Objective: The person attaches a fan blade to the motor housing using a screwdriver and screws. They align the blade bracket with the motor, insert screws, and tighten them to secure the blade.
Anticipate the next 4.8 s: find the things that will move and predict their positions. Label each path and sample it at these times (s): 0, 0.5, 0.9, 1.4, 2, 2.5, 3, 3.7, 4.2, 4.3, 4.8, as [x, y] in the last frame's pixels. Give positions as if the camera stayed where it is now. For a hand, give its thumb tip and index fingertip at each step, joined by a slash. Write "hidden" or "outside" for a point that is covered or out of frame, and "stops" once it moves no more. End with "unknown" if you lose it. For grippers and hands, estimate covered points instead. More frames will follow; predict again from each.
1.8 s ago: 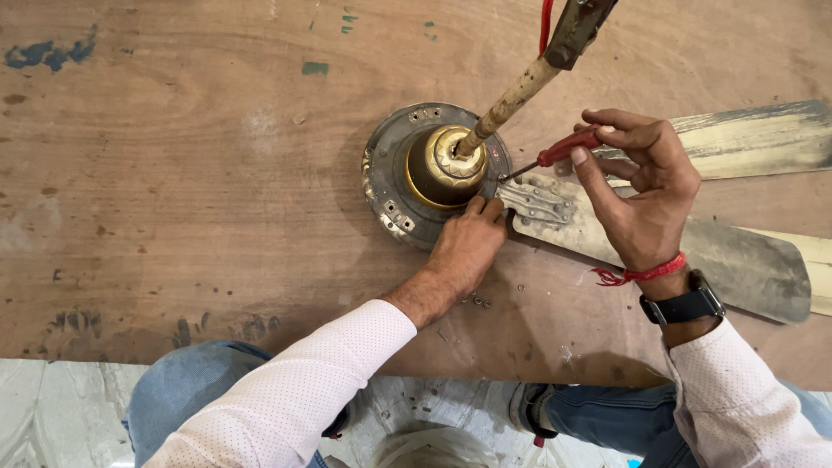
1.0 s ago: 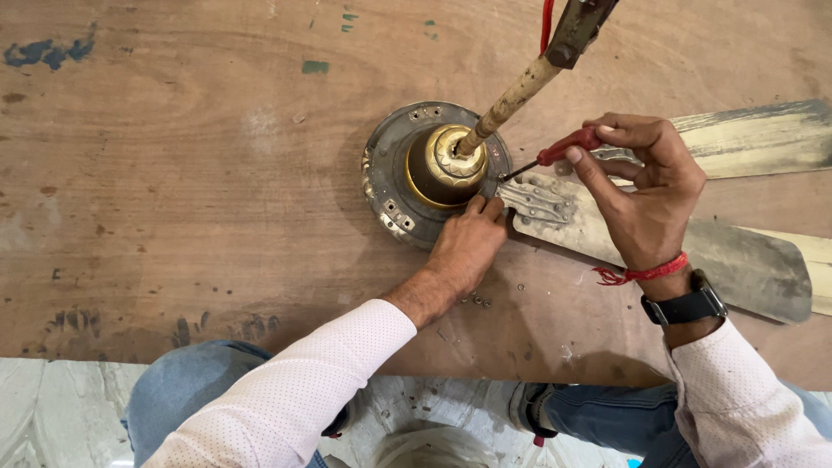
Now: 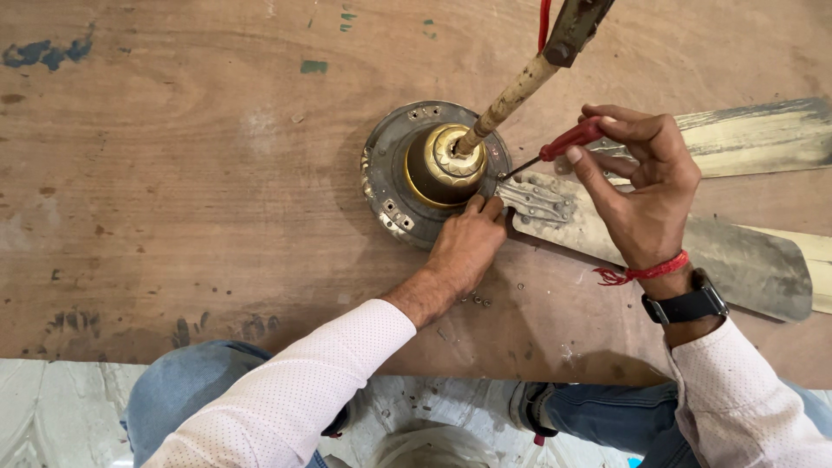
red-handled screwdriver: [554, 149] [549, 155] [549, 156] [559, 156] [555, 239] [522, 302] [536, 278] [554, 244] [565, 211] [560, 208] [543, 223]
worn cream and grey fan blade: [689, 254] [689, 254] [689, 254] [689, 254] [689, 254] [689, 254] [689, 254] [689, 254] [689, 254] [661, 244] [657, 259]
left hand: [473, 252]/[489, 235] [469, 253]/[486, 231] [471, 249]/[488, 230] [470, 252]/[488, 229] [472, 240]/[488, 220] [464, 246]/[486, 228] [467, 248]/[484, 236] [457, 257]/[482, 231] [458, 258]/[481, 225] [456, 262]/[482, 224] [461, 256]/[484, 214]
right hand: [576, 150]/[606, 129] [570, 153]/[598, 133] [569, 153]/[600, 137] [581, 152]/[616, 132] [556, 239]/[537, 234] [492, 308]/[481, 293] [493, 321]/[497, 293] [524, 254]/[521, 238] [544, 206]/[533, 194] [538, 200]/[533, 191] [505, 239]/[524, 190]

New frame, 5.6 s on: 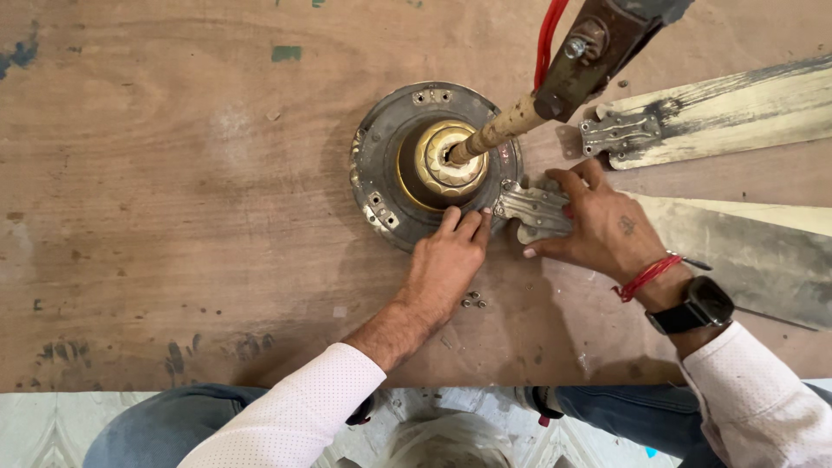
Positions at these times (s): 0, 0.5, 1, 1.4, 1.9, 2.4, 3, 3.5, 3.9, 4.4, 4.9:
red-handled screwdriver: [572, 212] [576, 208] [574, 207] [572, 209] [568, 211] [568, 212] [573, 208] [551, 215] [541, 218] stops
worn cream and grey fan blade: [689, 247] [689, 243] [688, 246] [690, 252] [693, 257] [689, 255] [689, 260] [636, 282] stops
right hand: [529, 255]/[549, 176] [535, 256]/[559, 174] [534, 253]/[562, 173] [531, 253]/[562, 172] [537, 257]/[560, 173] [539, 257]/[560, 177] [530, 255]/[559, 168] [516, 213]/[516, 195] [510, 216]/[505, 195] stops

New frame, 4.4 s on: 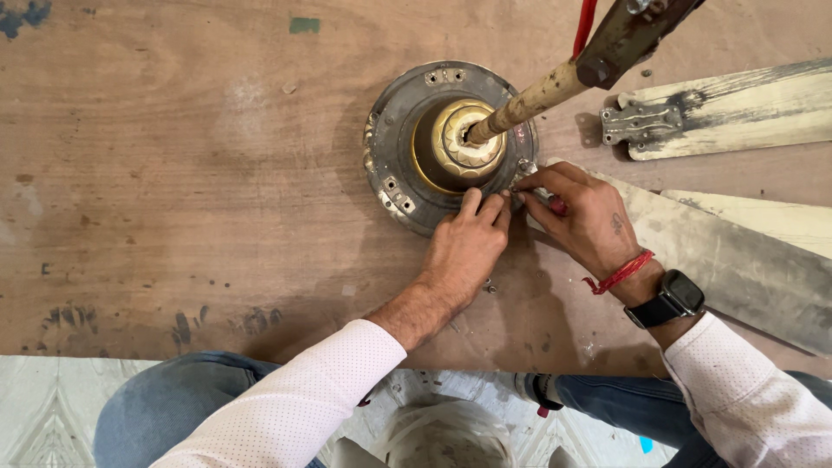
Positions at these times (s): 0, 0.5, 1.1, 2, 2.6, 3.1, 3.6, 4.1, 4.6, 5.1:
red-handled screwdriver: [558, 205] [557, 210] [559, 205] [607, 200] [625, 138] [610, 136] [600, 145] [570, 172] [570, 171] [576, 187]
left hand: [478, 248]/[499, 200] [471, 259]/[497, 204] [476, 252]/[502, 201] [472, 253]/[501, 191] [471, 250]/[506, 187] [479, 243]/[509, 188] [473, 249]/[506, 188] [486, 232]/[507, 190] [486, 227]/[508, 189] [486, 224]/[503, 201]
right hand: [526, 201]/[524, 185] [525, 203]/[521, 184] [521, 200]/[524, 180] [598, 201]/[590, 147] [643, 110]/[676, 88] [624, 112]/[656, 85] [613, 129]/[636, 108] [580, 179]/[585, 134] [570, 175]/[598, 137] [590, 178]/[615, 152]

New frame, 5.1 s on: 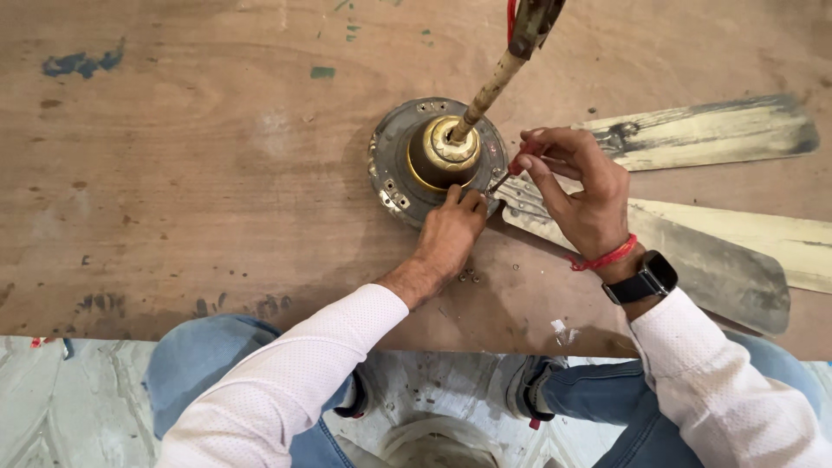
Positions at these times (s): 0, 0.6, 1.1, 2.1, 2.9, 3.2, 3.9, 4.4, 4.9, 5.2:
red-handled screwdriver: [517, 165] [538, 171] [541, 180] [534, 169] stops
small metal screw: [490, 192] [498, 202] [506, 200] [494, 189] stops
left hand: [466, 227]/[479, 207] [450, 245]/[461, 217] [445, 274]/[452, 217] [444, 268]/[450, 212] stops
right hand: [526, 159]/[539, 137] [550, 160]/[567, 129] [549, 173]/[567, 146] [555, 162]/[571, 147] [551, 160]/[567, 145] [554, 161]/[568, 143] [551, 159]/[567, 149] stops

